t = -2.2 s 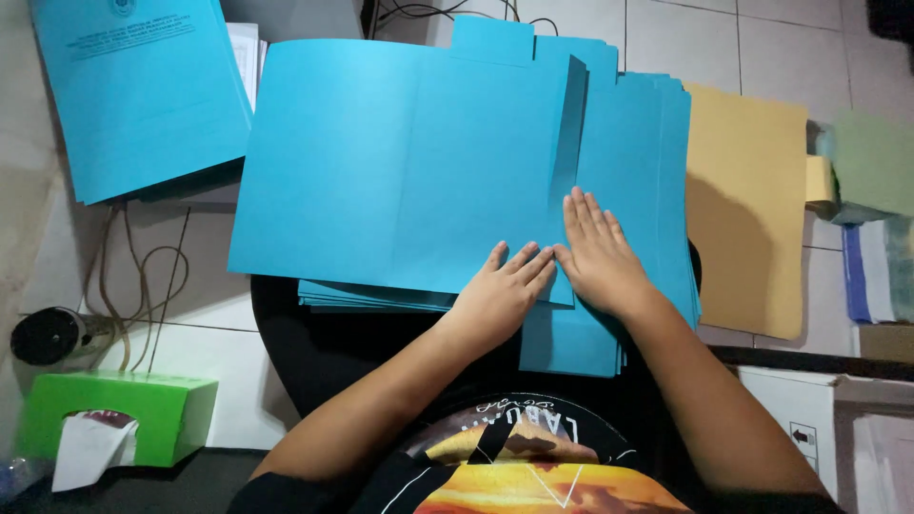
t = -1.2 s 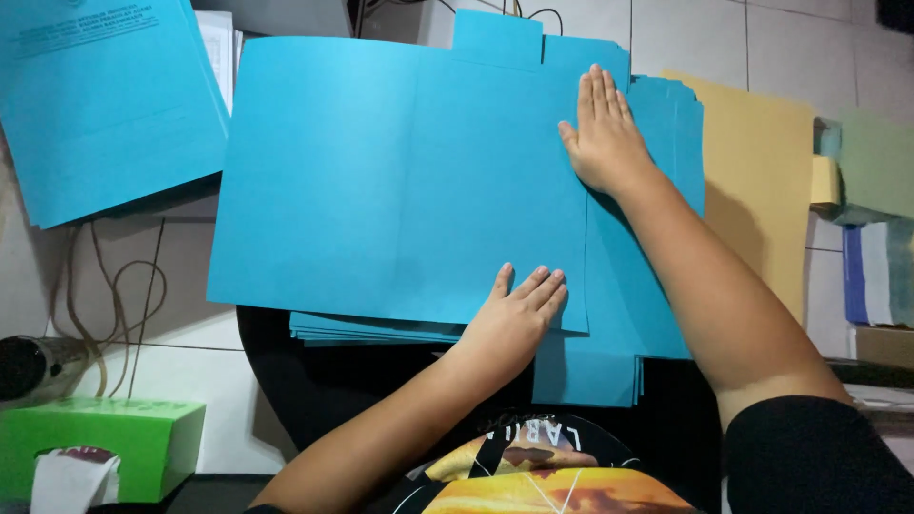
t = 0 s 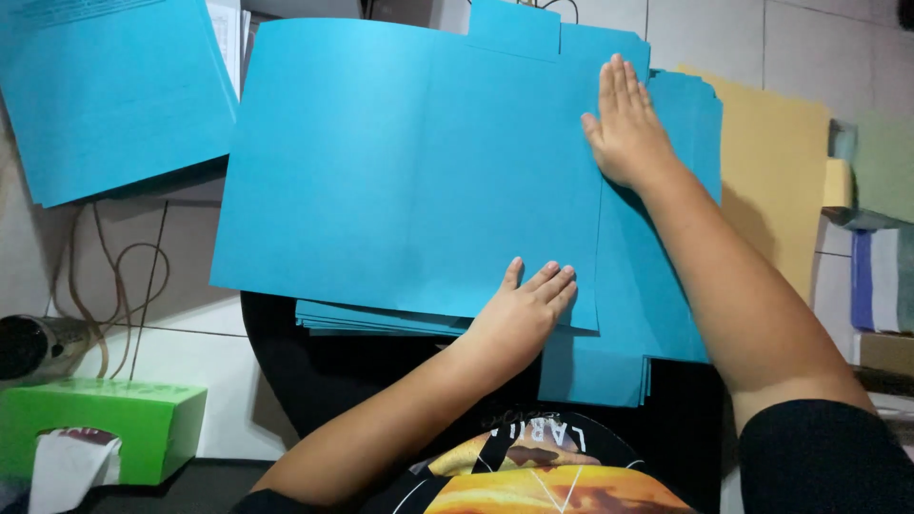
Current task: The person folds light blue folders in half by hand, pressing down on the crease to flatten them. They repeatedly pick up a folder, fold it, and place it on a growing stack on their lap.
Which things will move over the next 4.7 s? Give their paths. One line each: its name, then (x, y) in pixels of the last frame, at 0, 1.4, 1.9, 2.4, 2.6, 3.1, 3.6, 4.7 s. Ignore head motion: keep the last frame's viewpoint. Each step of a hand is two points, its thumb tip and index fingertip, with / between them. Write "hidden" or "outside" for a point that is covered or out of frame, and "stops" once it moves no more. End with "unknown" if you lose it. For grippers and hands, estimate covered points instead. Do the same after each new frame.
light blue folder: (417, 174) (622, 282) (554, 184) (528, 198) (529, 198) (526, 201) (530, 202) (514, 203)
left hand: (543, 318)/(574, 286) (552, 441)/(650, 443) (401, 141)/(400, 127) (471, 193)/(436, 151) (541, 220)/(504, 161) (519, 170)/(504, 123) (494, 157)/(465, 113) (444, 156)/(407, 117)
right hand: (582, 122)/(605, 73) (749, 242)/(752, 216) (697, 183)/(732, 140) (636, 191)/(667, 160) (633, 194)/(654, 156) (524, 177)/(511, 128) (603, 143)/(638, 100) (623, 200)/(644, 155)

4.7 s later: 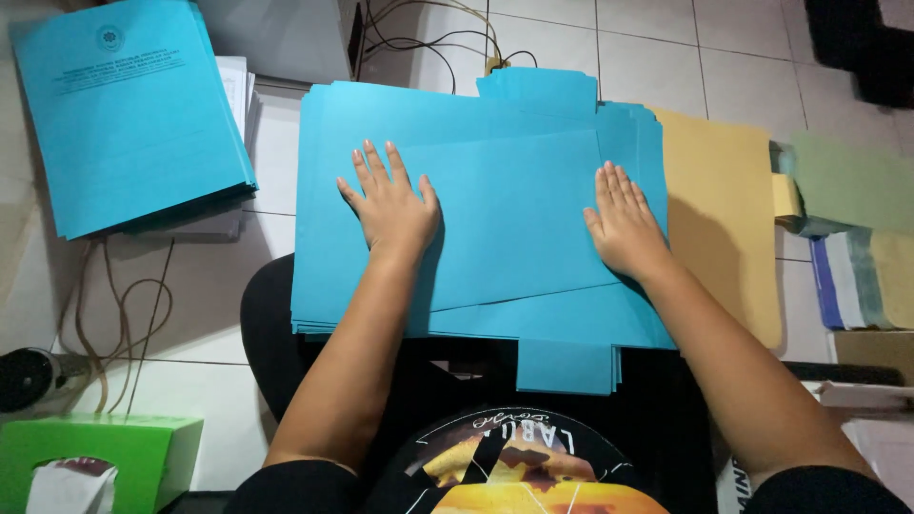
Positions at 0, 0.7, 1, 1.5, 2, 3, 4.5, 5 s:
light blue folder: (488, 221) (486, 224) (485, 221) (501, 218) (499, 223) (500, 285) (173, 104) (132, 112)
left hand: (424, 181)/(391, 151) (428, 180)/(395, 148) (421, 200)/(385, 167) (483, 237)/(482, 199) (444, 182)/(417, 149) (467, 344)/(448, 277) (193, 205)/(193, 204) (148, 185)/(134, 192)
right hand: (585, 214)/(599, 176) (467, 180)/(476, 135) (554, 181)/(576, 142) (513, 258)/(532, 207) (448, 199)/(456, 154) (611, 270)/(621, 233) (371, 155)/(361, 116) (396, 311)/(333, 339)

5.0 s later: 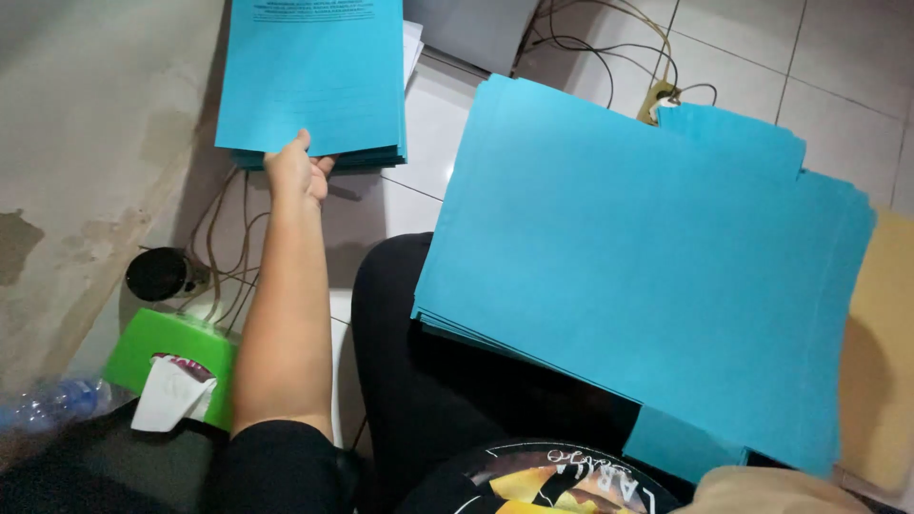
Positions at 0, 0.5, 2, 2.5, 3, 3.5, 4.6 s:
light blue folder: (314, 60) (328, 76) stops
left hand: (302, 131)/(286, 133) (341, 203)/(306, 186) (630, 413)/(673, 366) (664, 415)/(683, 373) (659, 401)/(685, 348) (655, 377)/(675, 360) (658, 401)/(668, 368)

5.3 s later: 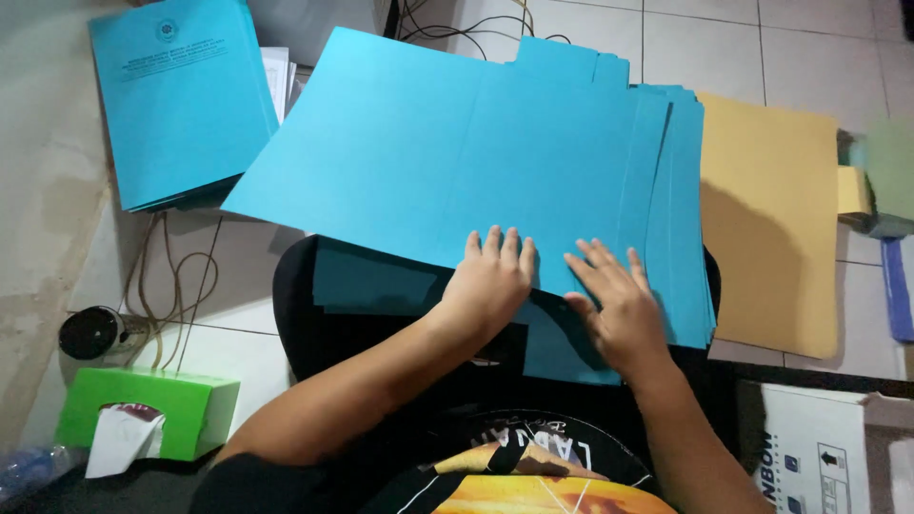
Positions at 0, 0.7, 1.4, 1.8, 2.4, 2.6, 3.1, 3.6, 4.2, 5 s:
light blue folder: (464, 160) (408, 179) (404, 176) (405, 175) (401, 175) (401, 172) (400, 178) (404, 176) (442, 215) (591, 234)
left hand: (508, 276)/(529, 244) (526, 299)/(557, 271) (526, 297)/(549, 267) (525, 296)/(548, 264) (523, 298)/(546, 266) (522, 298)/(545, 266) (509, 303)/(543, 267) (510, 302)/(544, 268) (529, 315)/(568, 307) (413, 294)/(404, 286)
right hand: (569, 294)/(568, 254) (597, 274)/(590, 238) (544, 204)/(559, 159) (542, 116)/(564, 73) (546, 254)/(557, 207) (544, 237)/(557, 190) (546, 117)/(564, 74) (541, 194)/(554, 149) (691, 213)/(679, 189) (727, 220)/(728, 185)

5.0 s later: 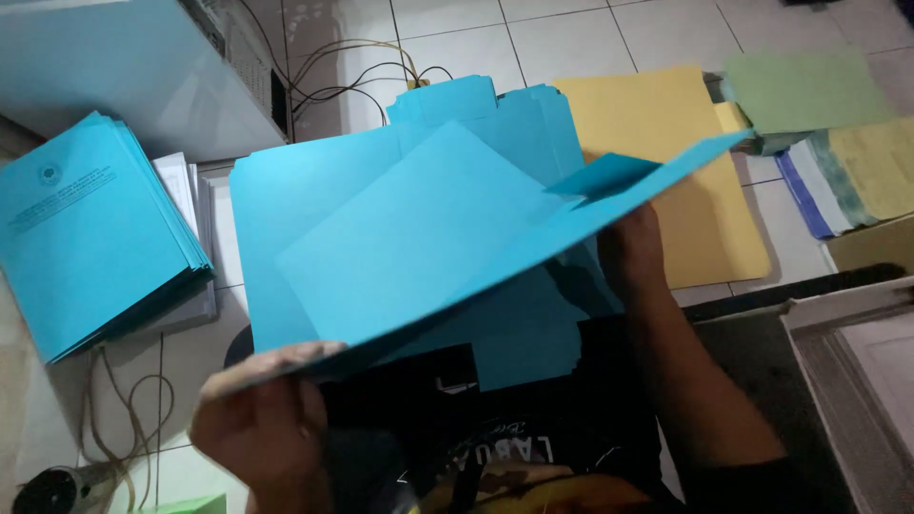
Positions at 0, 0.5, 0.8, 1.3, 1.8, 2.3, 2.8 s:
light blue folder: (464, 257) (413, 222) (419, 225) (423, 224) (408, 230) (400, 232) (413, 230)
left hand: (295, 372)/(282, 368) (291, 226)/(275, 213) (336, 233)/(305, 208) (424, 234)/(383, 202) (372, 208)/(345, 179) (350, 208)/(305, 186) (350, 210)/(312, 187)
right hand: (593, 201)/(585, 170) (516, 186)/(529, 157) (516, 193)/(526, 162) (477, 221)/(475, 182) (435, 168)/(439, 126) (427, 166)/(450, 118) (390, 187)/(393, 142)

